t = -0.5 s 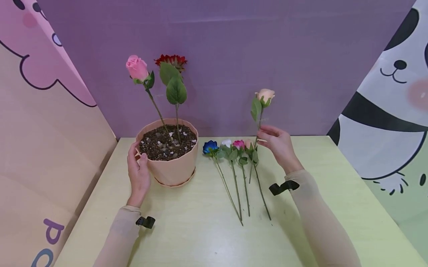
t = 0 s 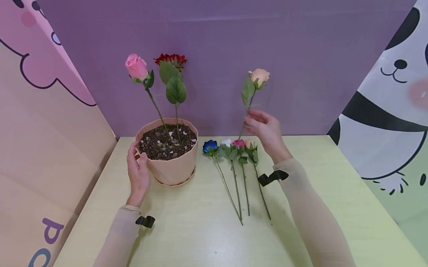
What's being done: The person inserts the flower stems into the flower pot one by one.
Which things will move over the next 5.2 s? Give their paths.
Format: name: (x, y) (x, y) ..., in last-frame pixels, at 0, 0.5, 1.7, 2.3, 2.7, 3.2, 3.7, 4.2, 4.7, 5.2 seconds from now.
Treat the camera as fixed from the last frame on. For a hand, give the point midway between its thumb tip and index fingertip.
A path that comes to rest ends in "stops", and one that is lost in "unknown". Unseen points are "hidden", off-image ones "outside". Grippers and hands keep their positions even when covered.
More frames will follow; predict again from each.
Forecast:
peach rose: (249, 106) (237, 98) (203, 93) (186, 100) (187, 103) (178, 109) (176, 107) stops
right hand: (253, 116) (241, 106) (208, 103) (194, 118) (193, 121) (189, 123) (187, 123) (187, 123) (204, 123) (226, 122)

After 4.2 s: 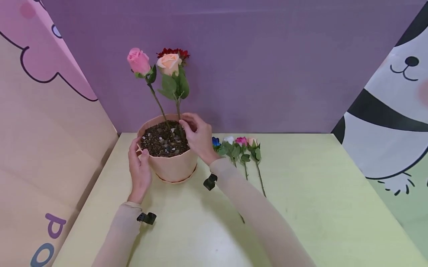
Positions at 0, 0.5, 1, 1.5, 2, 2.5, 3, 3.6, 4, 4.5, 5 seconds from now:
peach rose: (258, 168) (258, 168) (258, 168) (258, 168) (258, 168) (258, 168) (258, 168) (258, 168) (264, 176) stops
right hand: (190, 120) (207, 120) (230, 120) (249, 129) (256, 136) (261, 145) (263, 156) (265, 164) (265, 167) stops

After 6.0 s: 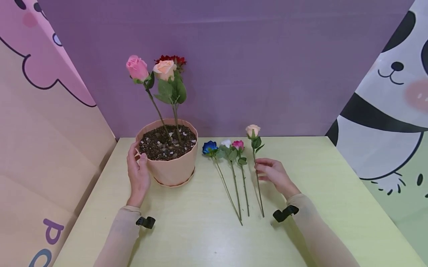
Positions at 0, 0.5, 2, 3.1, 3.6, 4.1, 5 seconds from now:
peach rose: (255, 162) (256, 155) (247, 122) (228, 87) (206, 88) (193, 89) (182, 98)
right hand: (261, 161) (261, 155) (250, 128) (229, 97) (209, 101) (199, 106) (192, 120)

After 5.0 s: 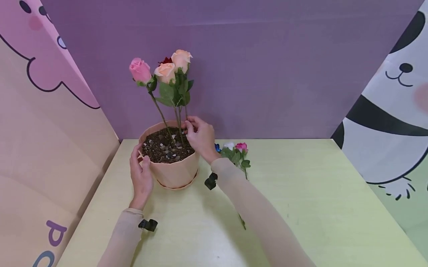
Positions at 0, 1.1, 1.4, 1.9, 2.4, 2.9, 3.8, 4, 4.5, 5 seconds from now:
right hand: (195, 122) (193, 122) (194, 121) (202, 118) (214, 118) (229, 130) (251, 149) (254, 154) (255, 168) (253, 172)

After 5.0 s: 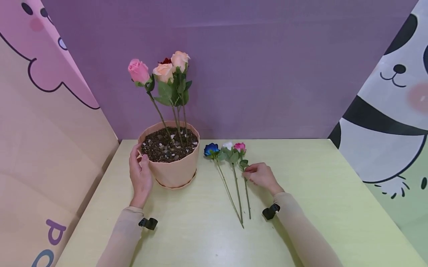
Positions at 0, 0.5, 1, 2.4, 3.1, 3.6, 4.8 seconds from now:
magenta rose: (245, 174) (246, 173) (241, 165) (238, 130) (220, 116) (218, 101) (171, 110)
right hand: (251, 171) (251, 172) (248, 165) (247, 133) (229, 122) (222, 112) (181, 118)

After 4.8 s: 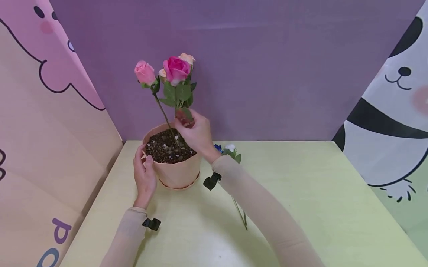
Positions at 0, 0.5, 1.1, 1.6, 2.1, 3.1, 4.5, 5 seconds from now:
magenta rose: (176, 111) (167, 113) stops
right hand: (185, 119) (181, 127) (182, 133) (182, 133) (183, 130) (220, 127) (250, 163) (247, 169)

